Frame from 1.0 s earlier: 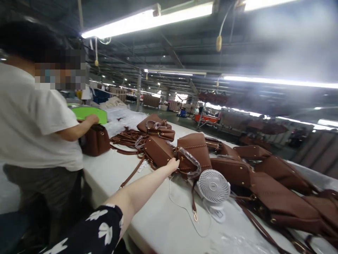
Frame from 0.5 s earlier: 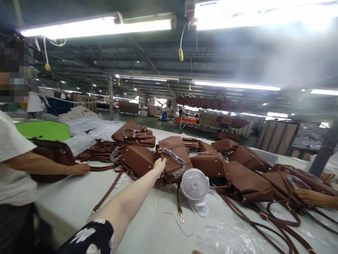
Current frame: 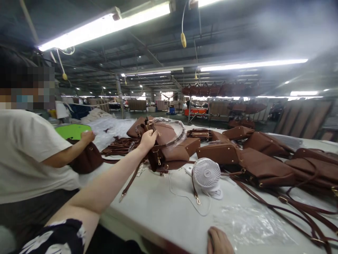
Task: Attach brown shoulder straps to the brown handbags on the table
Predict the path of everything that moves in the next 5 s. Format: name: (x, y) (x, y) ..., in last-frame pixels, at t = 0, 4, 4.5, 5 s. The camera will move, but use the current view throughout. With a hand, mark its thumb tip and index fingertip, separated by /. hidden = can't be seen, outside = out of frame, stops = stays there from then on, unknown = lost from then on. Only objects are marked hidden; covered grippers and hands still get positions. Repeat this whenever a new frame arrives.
brown handbag with plastic-wrapped handles: (165, 144) (161, 194) stops
brown shoulder strap with gold clasps: (132, 179) outside outside outside
left hand: (157, 131)/(154, 138) (151, 253)/outside outside outside

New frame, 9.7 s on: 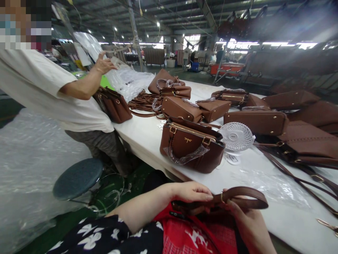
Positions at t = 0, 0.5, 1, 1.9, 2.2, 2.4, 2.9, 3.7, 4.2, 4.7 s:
brown shoulder strap with gold clasps: (224, 199) (219, 198) (227, 191) (230, 193) (224, 195) (225, 197) (225, 196) (215, 203) (200, 185) (211, 212)
left hand: (212, 201)/(213, 208) (212, 199)/(211, 207) (209, 196)/(210, 200) (210, 198)/(209, 204) (213, 197)/(212, 202) (212, 196)/(212, 202) (214, 199)/(208, 201) (207, 200)/(211, 199) (195, 172)/(192, 175) (208, 202)/(211, 202)
right hand: (227, 200)/(224, 193) (218, 199)/(216, 195) (227, 195)/(226, 185) (228, 197)/(226, 189) (216, 200)/(215, 191) (219, 200)/(218, 192) (216, 201)/(214, 192) (212, 206)/(207, 191) unknown

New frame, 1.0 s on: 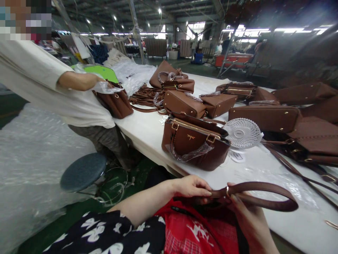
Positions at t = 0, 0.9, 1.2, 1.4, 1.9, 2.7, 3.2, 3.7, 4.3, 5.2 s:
brown shoulder strap with gold clasps: (231, 191) (234, 194) (228, 195) (230, 198) (229, 196) (219, 203) (203, 185) (214, 212) (231, 209) (221, 203)
left hand: (212, 196)/(213, 200) (214, 199)/(212, 203) (217, 198)/(215, 202) (216, 197)/(215, 201) (218, 200)/(211, 201) (210, 200)/(215, 199) (198, 171)/(194, 174) (211, 201)/(214, 201) (203, 180)/(203, 182) (209, 192)/(210, 176)
right hand: (232, 195)/(230, 185) (232, 198)/(231, 189) (220, 200)/(219, 190) (222, 201)/(222, 192) (219, 201)/(217, 191) (215, 206)/(211, 189) unknown

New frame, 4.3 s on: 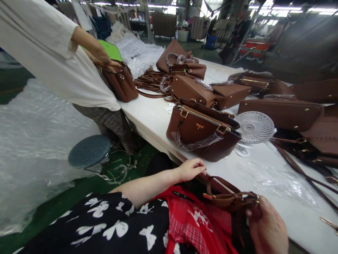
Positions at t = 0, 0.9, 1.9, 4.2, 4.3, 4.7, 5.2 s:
brown shoulder strap with gold clasps: (232, 199) (224, 192) (225, 213) (247, 199) (246, 199) (228, 210) (229, 201)
left hand: (207, 170)/(206, 171) (213, 182)/(215, 167) unknown
right hand: (257, 196)/(251, 200) (235, 205)/(238, 216) (247, 208)/(247, 219) unknown

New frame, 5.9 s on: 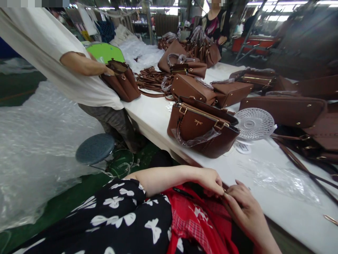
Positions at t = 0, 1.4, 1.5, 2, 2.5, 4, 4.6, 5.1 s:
brown shoulder strap with gold clasps: (224, 193) (222, 190) (222, 188) (217, 185) (213, 188) (217, 189) (226, 186) (231, 195)
left hand: (221, 196)/(218, 198) (216, 187)/(215, 191) (216, 186)/(215, 190) (215, 186)/(217, 190) (211, 181)/(209, 184) (211, 180)/(213, 183) (203, 157)/(209, 158) (202, 195)/(209, 192)
right hand: (226, 197)/(227, 202) (247, 196)/(245, 185) (243, 197)/(244, 180) (240, 201)/(236, 210) (241, 231)/(240, 236) (227, 193)/(222, 192) (254, 199)/(252, 195) (255, 194)/(252, 193)

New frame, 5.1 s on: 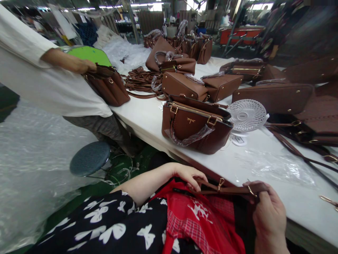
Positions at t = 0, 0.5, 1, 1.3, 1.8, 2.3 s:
brown shoulder strap with gold clasps: (230, 190) (243, 189) (218, 183) (214, 181) (201, 181) (206, 126)
left hand: (202, 194)/(208, 190) (216, 178)/(209, 186) (189, 155)/(190, 164) (190, 157)/(187, 160) (192, 149)/(187, 164) (170, 100)/(177, 112)
right hand: (253, 186)/(250, 185) (269, 190)/(272, 189) (253, 200)/(242, 193) (250, 199)/(241, 187) (222, 198)/(220, 182) unknown

